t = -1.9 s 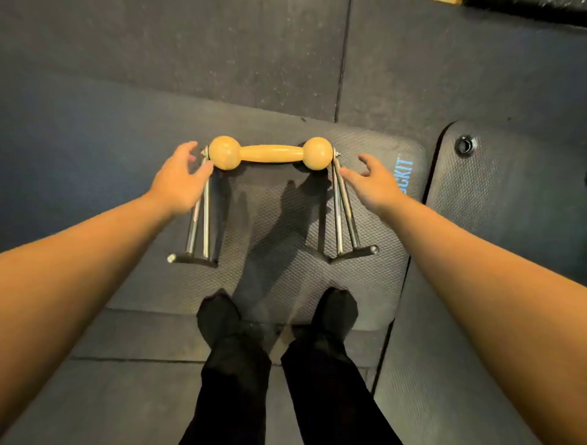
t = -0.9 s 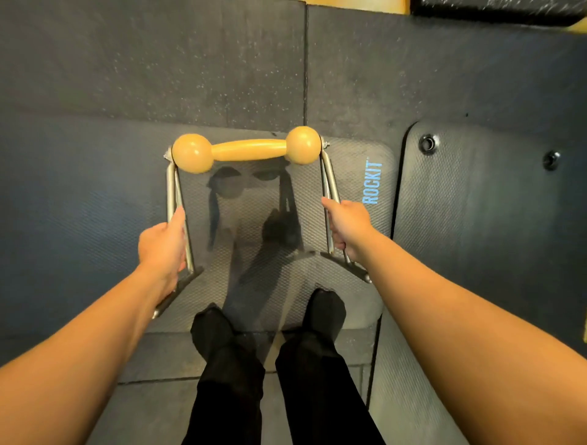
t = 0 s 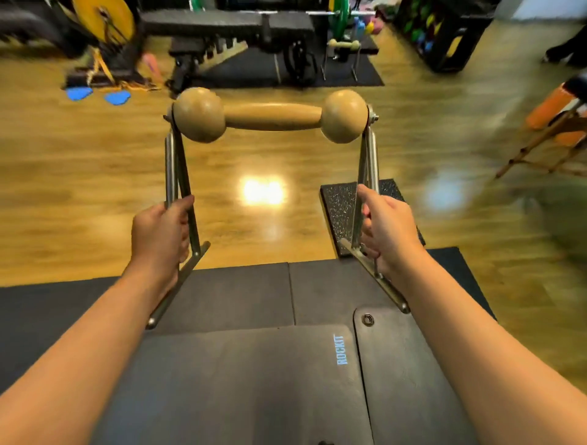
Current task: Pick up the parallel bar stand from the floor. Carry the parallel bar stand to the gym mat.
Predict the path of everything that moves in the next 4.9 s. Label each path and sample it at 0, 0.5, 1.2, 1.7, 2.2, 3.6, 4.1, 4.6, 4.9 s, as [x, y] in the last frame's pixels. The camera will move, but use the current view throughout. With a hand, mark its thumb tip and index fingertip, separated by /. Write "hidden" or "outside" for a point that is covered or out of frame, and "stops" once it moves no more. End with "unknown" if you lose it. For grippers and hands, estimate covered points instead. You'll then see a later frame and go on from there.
parallel bar stand with wooden handle and metal legs: [272, 117] hidden hidden hidden hidden outside outside outside outside

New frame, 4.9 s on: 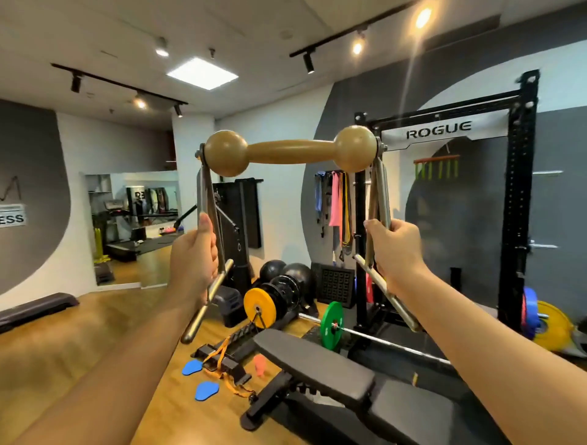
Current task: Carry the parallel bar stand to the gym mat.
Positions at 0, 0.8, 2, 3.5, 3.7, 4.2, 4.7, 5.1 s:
parallel bar stand with wooden handle and metal legs: [292, 151] [196, 180] [125, 191] [58, 194] [47, 194] [36, 197] [26, 199] [15, 198]
left hand: [205, 214]/[211, 246] [144, 218]/[149, 237] [96, 216]/[101, 226] [32, 210]/[35, 218] [22, 209]/[25, 217] [12, 211]/[14, 218] [4, 212]/[7, 219] outside
right hand: [369, 223]/[371, 240] [242, 215]/[242, 226] [157, 211]/[156, 216] [84, 209]/[84, 214] [74, 208]/[74, 213] [60, 210]/[60, 215] [50, 211]/[50, 213] [39, 210]/[38, 213]

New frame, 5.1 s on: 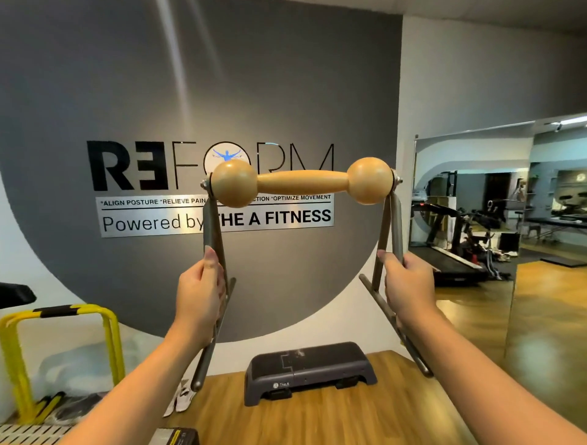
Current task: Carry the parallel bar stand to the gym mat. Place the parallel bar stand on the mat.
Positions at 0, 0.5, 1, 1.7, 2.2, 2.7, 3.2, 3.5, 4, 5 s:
parallel bar stand with wooden handle and metal legs: [303, 182] [301, 200] [298, 203] [288, 218] [293, 239] [286, 280] [280, 315] [280, 325] [281, 330] [281, 334]
left hand: [212, 246]/[220, 281] [257, 239]/[259, 256] [268, 230]/[266, 243] [267, 237]/[266, 246] [274, 258]/[271, 267] [269, 296]/[269, 303] [263, 332]/[265, 338] [264, 340]/[265, 347] [264, 345]/[266, 351] [264, 350]/[266, 355]
right hand: [379, 249]/[377, 270] [345, 238]/[345, 250] [327, 231]/[329, 238] [310, 239]/[311, 243] [311, 259]/[311, 263] [304, 298]/[304, 301] [298, 331]/[299, 337] [298, 339]/[300, 346] [299, 345]/[301, 352] [300, 350]/[301, 356]

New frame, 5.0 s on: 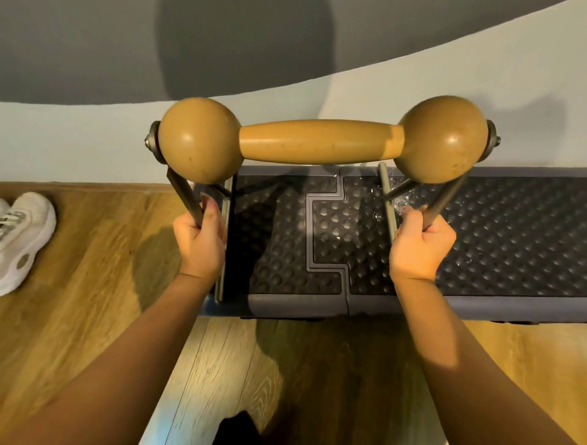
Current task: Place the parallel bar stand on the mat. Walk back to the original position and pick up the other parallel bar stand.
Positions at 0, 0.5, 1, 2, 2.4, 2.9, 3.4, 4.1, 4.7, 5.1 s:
parallel bar stand with wooden handle and metal legs: [321, 141] [323, 141] [361, 28] [361, 28] [361, 28] hidden hidden hidden hidden hidden
left hand: [212, 194]/[221, 225] [216, 199]/[228, 230] [171, 211]/[108, 135] unknown
right hand: [407, 210]/[407, 238] [398, 204]/[395, 226] [451, 202]/[485, 143] unknown

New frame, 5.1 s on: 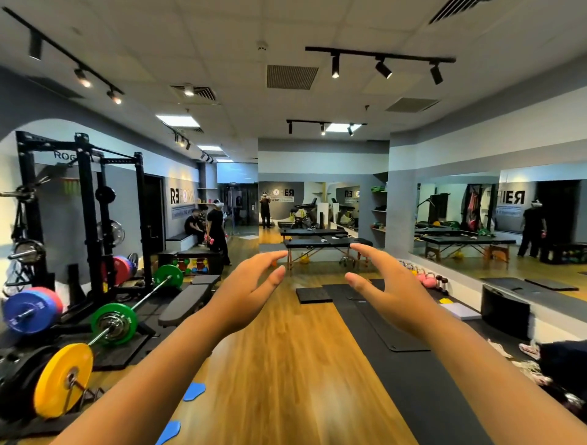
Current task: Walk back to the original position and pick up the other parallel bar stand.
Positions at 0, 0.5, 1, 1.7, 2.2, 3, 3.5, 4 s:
left hand: [281, 267]/[285, 249] [297, 243]/[298, 234] [309, 227]/[308, 221] [308, 218]/[308, 215] [312, 214]/[312, 211] [305, 209]/[305, 207] [300, 206]/[299, 204] [288, 208]/[286, 206]
right hand: [349, 273]/[352, 239] [331, 247]/[331, 230] [329, 228]/[329, 217] [319, 218]/[320, 212] [322, 215]/[322, 210] [311, 208]/[312, 204] [309, 207]/[309, 203] [297, 209]/[295, 206]

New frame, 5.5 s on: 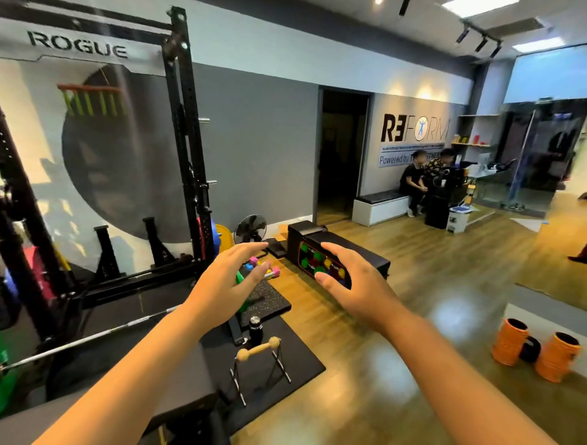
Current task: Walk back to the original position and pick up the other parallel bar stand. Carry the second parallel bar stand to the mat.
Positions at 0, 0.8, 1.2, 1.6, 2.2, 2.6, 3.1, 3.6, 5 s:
parallel bar stand with wooden handle and metal legs: [259, 349] [259, 349] [259, 349] [259, 349] [259, 349] [259, 349] [259, 349] [257, 355] [260, 269]
left hand: [266, 261]/[267, 239] [289, 218]/[285, 209] [272, 219]/[265, 211] [252, 235]/[245, 224] [254, 286]/[245, 277] [255, 337]/[243, 328] [249, 371]/[230, 367] [246, 377]/[244, 380] [244, 288]/[237, 298]
right hand: [318, 270]/[322, 239] [314, 217]/[311, 204] [290, 216]/[286, 206] [270, 232]/[265, 223] [272, 287]/[268, 275] [275, 332]/[275, 317] [276, 361]/[279, 348] [273, 365]/[277, 364] [282, 285]/[287, 282]

